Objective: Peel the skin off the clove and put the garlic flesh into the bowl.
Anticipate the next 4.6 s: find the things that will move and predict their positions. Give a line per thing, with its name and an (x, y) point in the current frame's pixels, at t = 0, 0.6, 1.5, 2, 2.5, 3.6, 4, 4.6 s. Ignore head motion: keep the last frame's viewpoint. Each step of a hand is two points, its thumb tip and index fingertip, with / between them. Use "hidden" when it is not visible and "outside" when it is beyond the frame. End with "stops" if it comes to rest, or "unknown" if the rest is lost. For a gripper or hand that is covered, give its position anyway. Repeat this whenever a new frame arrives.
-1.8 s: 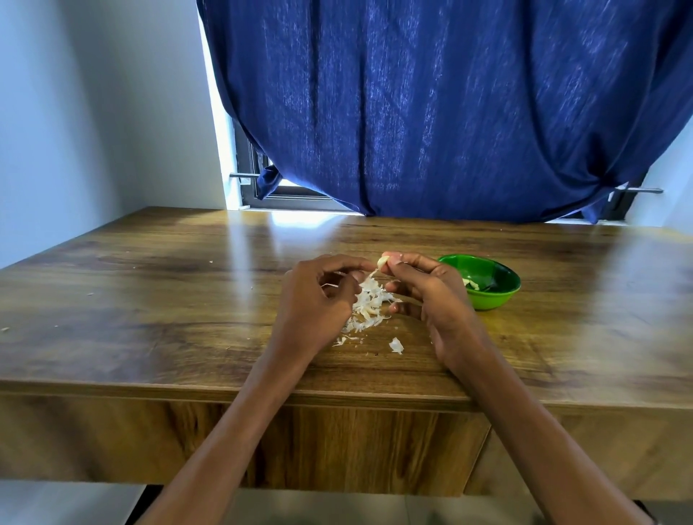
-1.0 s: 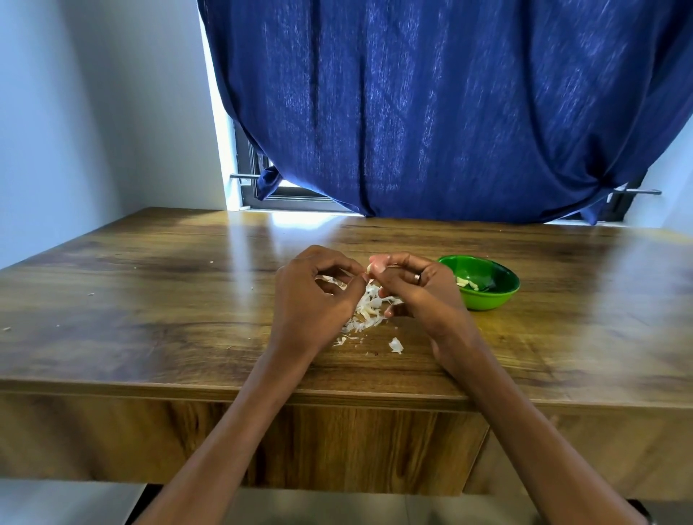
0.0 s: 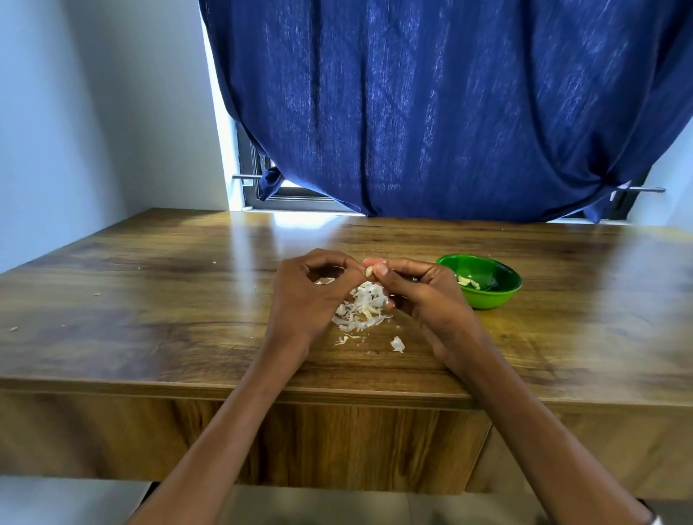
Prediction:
small garlic clove: (369, 271) (380, 261) (438, 242) (480, 262) hidden hidden hidden hidden
garlic clove: hidden hidden hidden hidden hidden hidden (321, 264) (350, 266)
left hand: (359, 271)/(361, 268) (348, 271)/(352, 259) (337, 252)/(349, 251) (331, 261)/(345, 259) (343, 267)/(337, 243) (293, 256)/(301, 246) (291, 257)/(301, 248) (328, 255)/(334, 247)
right hand: (373, 270)/(364, 264) (385, 263)/(378, 254) (449, 247)/(447, 232) (477, 259)/(478, 259) (457, 232)/(448, 229) (342, 275)/(335, 275) (330, 282)/(326, 273) (354, 267)/(350, 258)

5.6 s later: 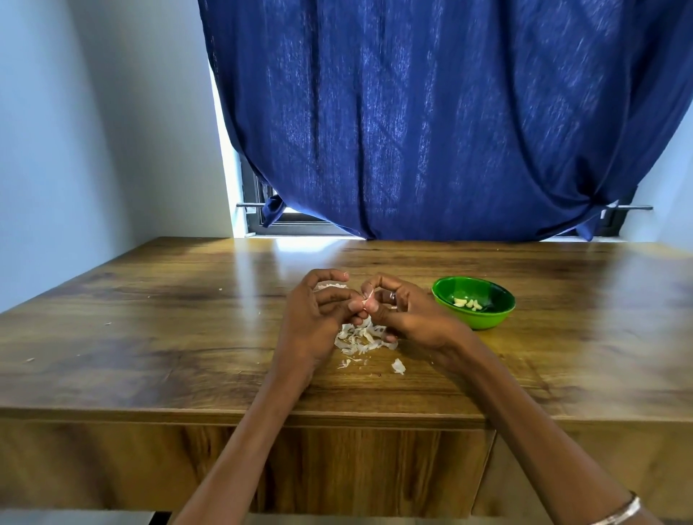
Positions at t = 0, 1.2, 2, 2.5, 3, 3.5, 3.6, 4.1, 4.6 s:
garlic clove: (365, 302) (362, 301) (361, 288) (359, 287) (351, 282) (357, 284) stops
left hand: (359, 305)/(346, 281) (359, 306)/(337, 302) (361, 296)/(344, 277) (357, 292)/(338, 274) (348, 286)/(328, 269) (354, 288)/(331, 271) (354, 289)/(333, 273) (356, 293)/(338, 274) (352, 296)/(332, 276)
right hand: (358, 303)/(361, 302) (361, 301)/(359, 299) (363, 290)/(366, 287) (370, 284)/(368, 282) (368, 282)/(368, 278) (367, 281)/(364, 277) (367, 280)/(366, 280) (366, 287)/(368, 286) (365, 287)/(362, 288)

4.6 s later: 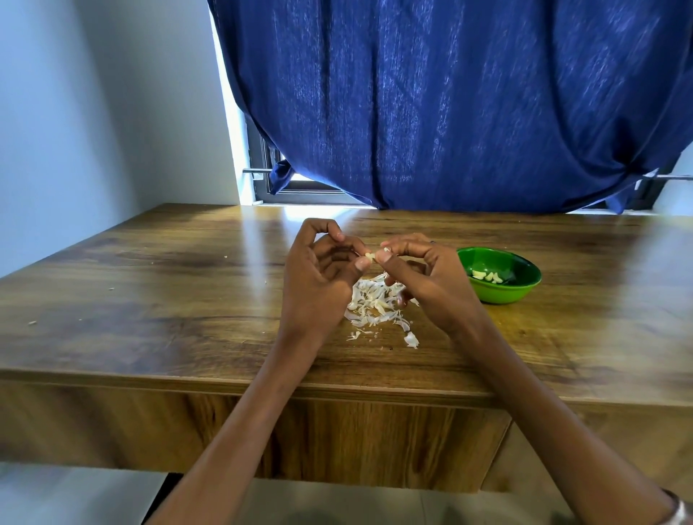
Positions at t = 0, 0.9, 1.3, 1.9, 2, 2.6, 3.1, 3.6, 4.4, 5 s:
garlic clove: (369, 257) (366, 258) (359, 254) (350, 248) (349, 247) (329, 239) (337, 243) (338, 245) (354, 258) (368, 263)
left hand: (363, 264)/(342, 242) (360, 263)/(345, 240) (359, 263)/(342, 239) (347, 255)/(333, 237) (345, 253)/(331, 236) (330, 247)/(310, 232) (335, 246)/(315, 237) (335, 249)/(315, 239) (349, 265)/(337, 250) (364, 264)/(347, 248)
right hand: (378, 254)/(374, 255) (373, 255)/(368, 260) (372, 259)/(367, 263) (370, 263)/(366, 266) (369, 262)/(365, 268) (368, 267)/(366, 272) (386, 280)/(370, 264) (375, 283)/(379, 274) (388, 275)/(378, 262) (373, 266)/(373, 254)

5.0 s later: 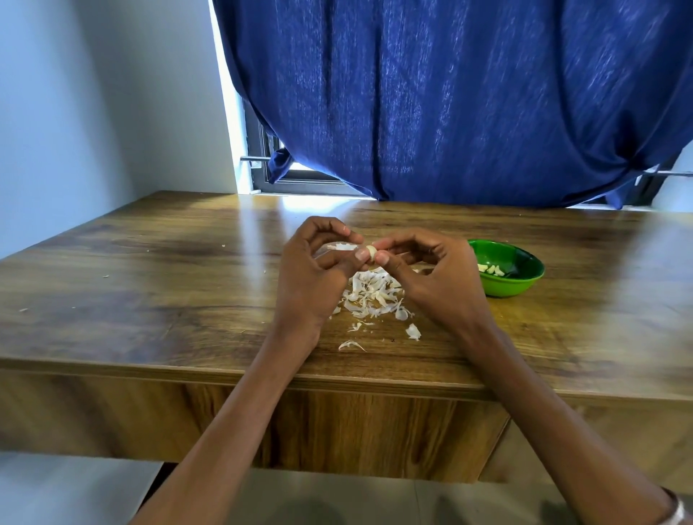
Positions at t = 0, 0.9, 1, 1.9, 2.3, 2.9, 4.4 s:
left hand: (366, 254)/(349, 238) (379, 257)/(351, 233) (378, 257)/(348, 232) (374, 255)/(334, 241) (378, 247)/(348, 230) (376, 253)/(346, 231) (386, 257)/(351, 231)

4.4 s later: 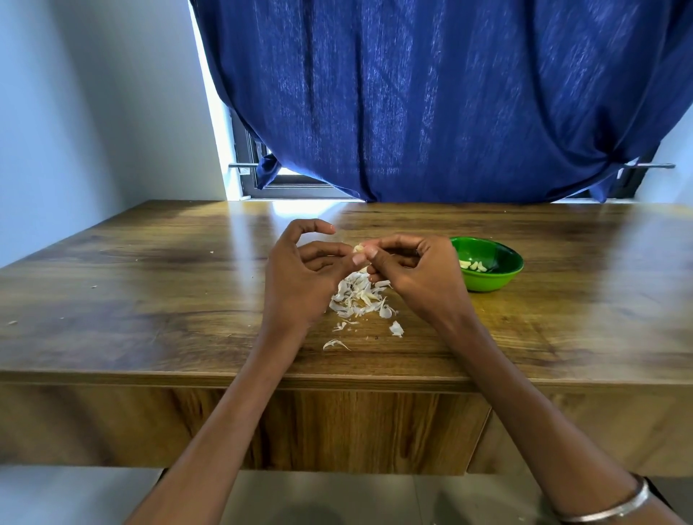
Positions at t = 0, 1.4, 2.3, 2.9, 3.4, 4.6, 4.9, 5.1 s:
left hand: (366, 257)/(332, 232) (359, 254)/(327, 235) (354, 254)/(321, 230) (357, 254)/(323, 232) (358, 256)/(331, 233) (344, 246)/(349, 238) (368, 253)/(361, 249) (360, 254)/(355, 248)

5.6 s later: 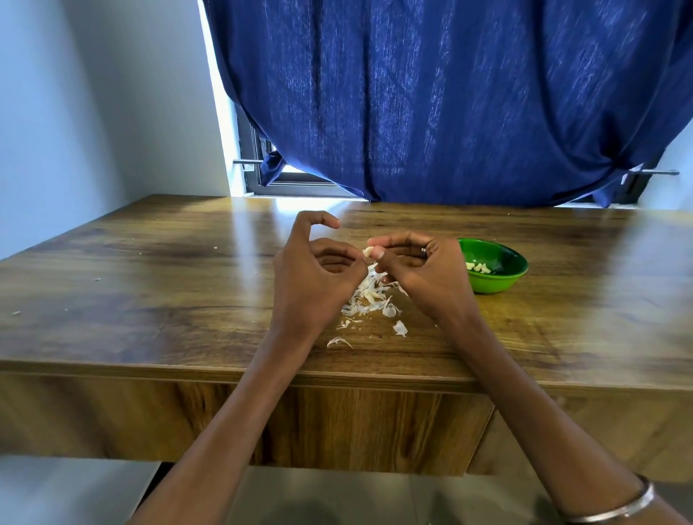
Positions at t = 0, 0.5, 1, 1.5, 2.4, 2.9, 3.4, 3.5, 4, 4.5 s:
left hand: (367, 257)/(336, 227) (368, 259)/(327, 222) (362, 262)/(322, 233) (357, 249)/(326, 216) (366, 254)/(333, 226) (364, 256)/(333, 228) (362, 253)/(340, 223) (362, 254)/(338, 224) (369, 256)/(336, 224) (371, 260)/(335, 232)
right hand: (374, 253)/(372, 244) (367, 259)/(367, 250) (366, 262)/(364, 254) (374, 250)/(373, 242) (366, 261)/(358, 242) (369, 255)/(364, 247) (369, 258)/(366, 252) (370, 257)/(367, 250) (365, 265)/(363, 245) (369, 265)/(366, 249)

